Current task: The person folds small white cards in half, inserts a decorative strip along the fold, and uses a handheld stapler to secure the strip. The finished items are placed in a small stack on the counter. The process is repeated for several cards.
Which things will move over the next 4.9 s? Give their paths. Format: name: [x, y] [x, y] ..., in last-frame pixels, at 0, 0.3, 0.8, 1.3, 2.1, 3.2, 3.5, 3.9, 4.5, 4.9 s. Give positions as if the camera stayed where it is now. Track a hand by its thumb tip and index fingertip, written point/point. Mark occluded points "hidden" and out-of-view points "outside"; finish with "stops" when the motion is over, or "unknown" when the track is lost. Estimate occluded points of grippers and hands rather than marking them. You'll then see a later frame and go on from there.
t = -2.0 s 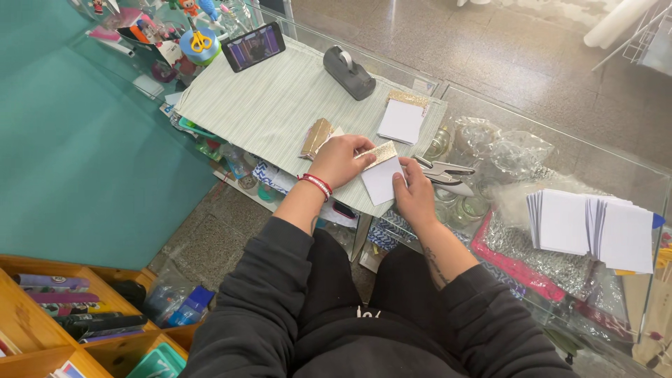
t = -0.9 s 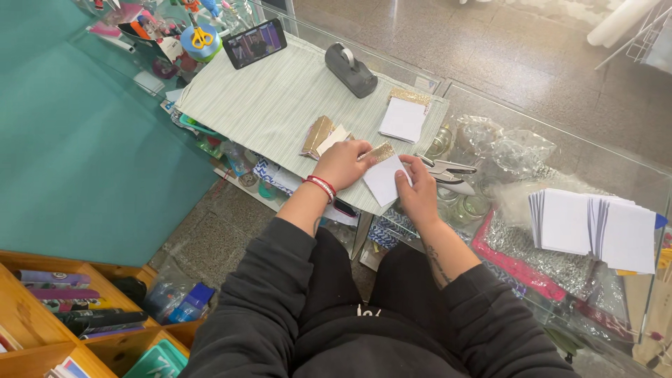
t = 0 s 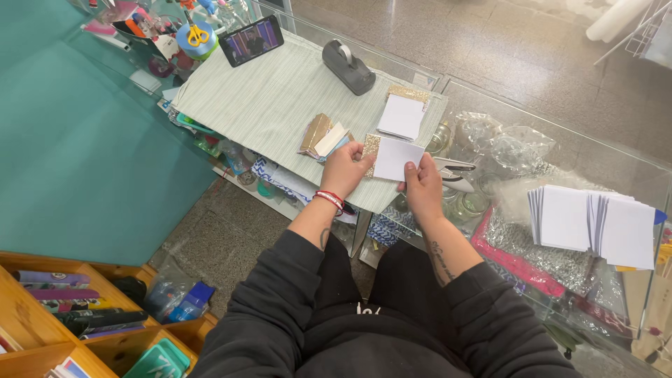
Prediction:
white paper card pad: [397, 160] [396, 162] [402, 143] [407, 142] [406, 143] [411, 142] [409, 143] [405, 143] [399, 147] [385, 140]
gold glitter strip: [370, 153] [369, 158] [377, 160] [387, 166] [389, 169] [393, 168] [391, 169] [387, 167] [401, 175] [399, 164]
left hand: [374, 158]/[367, 159] [373, 158]/[363, 164] [380, 156]/[374, 147] [390, 163]/[385, 155] [388, 160]/[387, 161] [386, 159]/[388, 159] [383, 158]/[385, 157] [381, 155]/[382, 153] [398, 175]/[397, 171] [389, 169]/[388, 165]
right hand: [410, 161]/[407, 160] [409, 162]/[406, 163] [408, 162]/[410, 157] [411, 164]/[405, 167] [413, 163]/[409, 179] [417, 163]/[412, 177] [415, 164]/[410, 177] [409, 165]/[406, 180] [412, 163]/[412, 161] [427, 178]/[433, 152]

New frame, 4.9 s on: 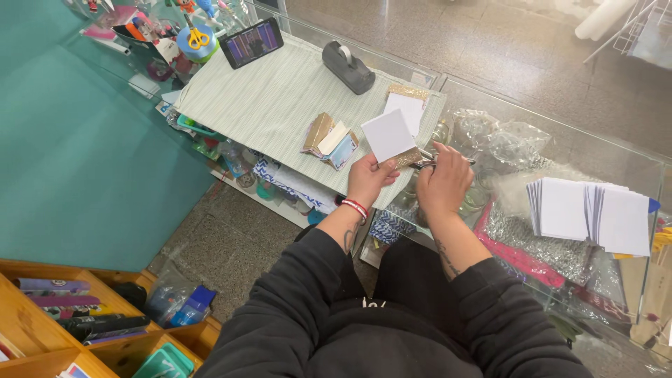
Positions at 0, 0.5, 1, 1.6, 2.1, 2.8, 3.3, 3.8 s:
metal plier stapler: [442, 162] [433, 169] [418, 173] [418, 169] [418, 169] [419, 169] [422, 176] [425, 175]
right hand: [430, 171]/[435, 145] [424, 181]/[436, 154] [410, 181]/[416, 162] [406, 178]/[422, 178] [405, 178]/[420, 179] [404, 175]/[423, 177] [406, 189]/[426, 168] [410, 188]/[428, 163]

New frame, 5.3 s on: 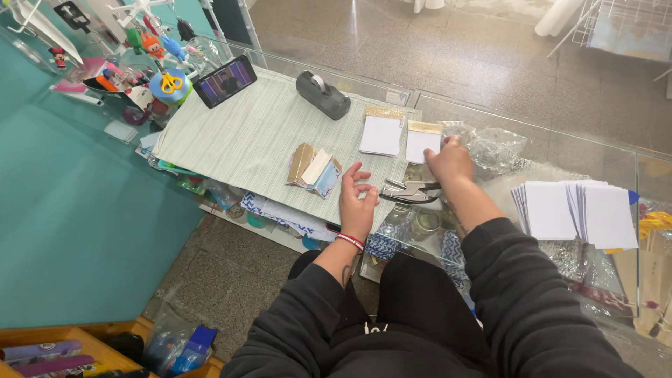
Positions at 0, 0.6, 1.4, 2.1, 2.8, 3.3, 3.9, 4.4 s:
white paper card pad: hidden hidden [546, 205] [545, 204] [396, 189] [365, 185] [384, 185] [379, 191]
left hand: [374, 192]/[357, 164] [382, 193]/[385, 188] [382, 197]/[386, 194] [382, 196]/[387, 192] [393, 196]/[395, 205] [361, 183]/[359, 179] [381, 189]/[380, 180] [379, 184]/[371, 178]
right hand: [424, 151]/[446, 144] [502, 188]/[513, 168] [531, 225]/[544, 208] [544, 230]/[542, 210] [411, 218]/[398, 198] [405, 200]/[398, 177] [398, 199]/[405, 169] [390, 198]/[393, 201]

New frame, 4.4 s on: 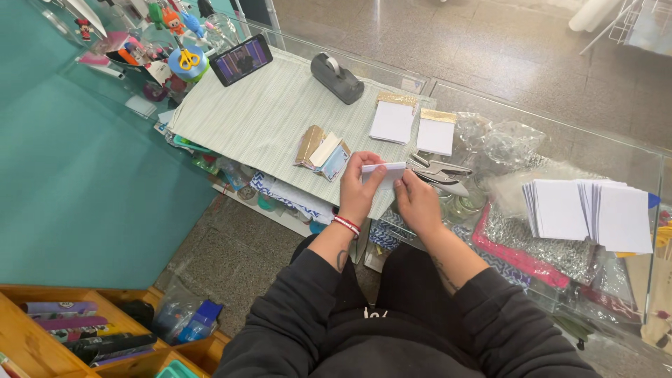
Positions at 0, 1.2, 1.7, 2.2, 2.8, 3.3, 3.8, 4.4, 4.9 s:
white paper card pad: [384, 173] [394, 172] [387, 171] [386, 170] [385, 171] [385, 177] [392, 184] [394, 186] [399, 167]
gold glitter strip: [324, 150] [324, 150] [324, 150] [325, 146] [331, 145] [387, 151] [387, 155] [387, 157] [370, 159]
left hand: [384, 166]/[377, 160] [397, 171]/[392, 160] [377, 178]/[377, 165] [331, 171]/[326, 162] [330, 160]/[329, 151] [365, 152]/[375, 145] [378, 153]/[374, 165] [380, 162]/[377, 166] [371, 158]/[368, 158]
right hand: [396, 182]/[399, 185] [406, 178]/[405, 183] [399, 180]/[402, 186] [402, 179]/[400, 178] [402, 180]/[400, 178] [403, 180]/[400, 179] [408, 180]/[399, 174] [411, 179]/[401, 169] [421, 171]/[432, 152]

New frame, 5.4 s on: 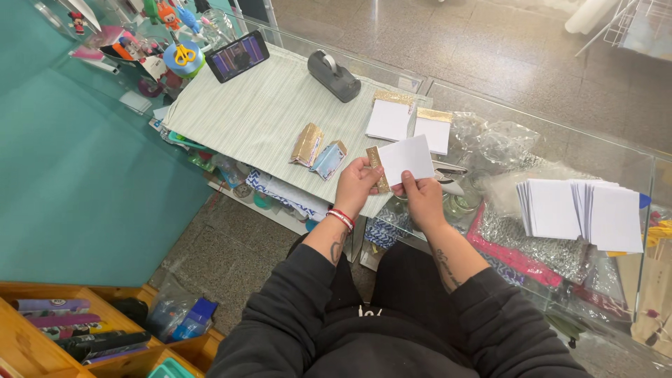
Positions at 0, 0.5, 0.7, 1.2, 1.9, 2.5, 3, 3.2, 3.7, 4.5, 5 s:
white paper card pad: [405, 160] [402, 161] [399, 154] [397, 154] [398, 154] [402, 172] [406, 176] [405, 176] [406, 173] [400, 164] [399, 163]
gold glitter strip: [377, 170] [382, 185] [380, 180] [388, 183] [390, 184] [382, 199] [384, 203] [383, 202] [387, 199] [385, 188] [384, 189]
left hand: [382, 168]/[380, 166] [384, 181]/[380, 181] [383, 178]/[380, 178] [385, 181]/[384, 180] [383, 179]/[381, 177] [377, 184]/[378, 184] [382, 188]/[383, 186] [380, 187]/[383, 184] [383, 186]/[385, 183] [379, 181]/[380, 175] [379, 180]/[380, 176]
right hand: [405, 171]/[394, 190] [408, 170]/[404, 190] [395, 177]/[396, 184] [406, 172]/[403, 185] [415, 169]/[405, 178] [385, 189]/[381, 160] [379, 191]/[378, 165] [405, 177]/[413, 142] [409, 172]/[420, 145] [397, 174]/[404, 161] [396, 175]/[401, 162]

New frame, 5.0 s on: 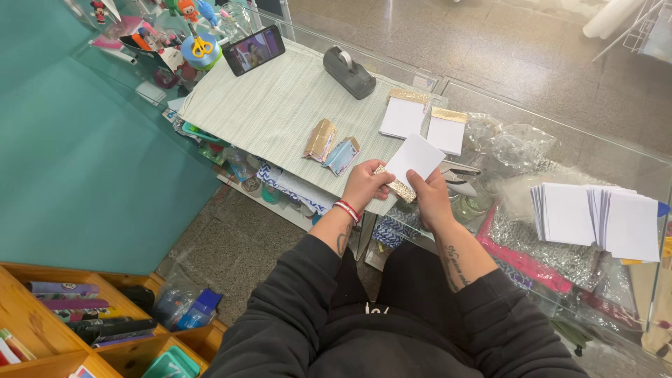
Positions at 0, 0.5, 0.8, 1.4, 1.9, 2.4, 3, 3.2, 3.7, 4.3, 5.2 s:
metal plier stapler: [456, 175] [456, 175] [456, 175] [456, 175] [456, 175] [456, 175] [456, 175] [441, 174] [416, 188] stops
white paper card pad: [414, 161] [412, 157] [405, 150] [407, 149] [405, 150] [405, 150] [399, 142] [396, 140] [380, 135] [369, 136] [383, 140]
gold glitter strip: [397, 186] [395, 183] [396, 177] [399, 176] [400, 181] [399, 179] [402, 171] [401, 169] [398, 159] [392, 157] [402, 164]
left hand: [392, 177]/[393, 172] [392, 175]/[390, 169] [392, 173]/[387, 169] [395, 173]/[393, 174] [392, 172]/[389, 172] [392, 171]/[389, 172] [392, 168]/[391, 168] [390, 167]/[389, 165] [386, 161]/[383, 157] [382, 161]/[378, 154] [388, 168]/[388, 158]
right hand: [409, 172]/[415, 159] [405, 175]/[411, 163] [402, 175]/[408, 161] [410, 171]/[415, 161] [419, 167]/[413, 172] [420, 167]/[415, 172] [429, 184]/[452, 151] [427, 184]/[449, 160] [409, 199]/[423, 175] [405, 194]/[419, 175] [401, 195]/[421, 184]

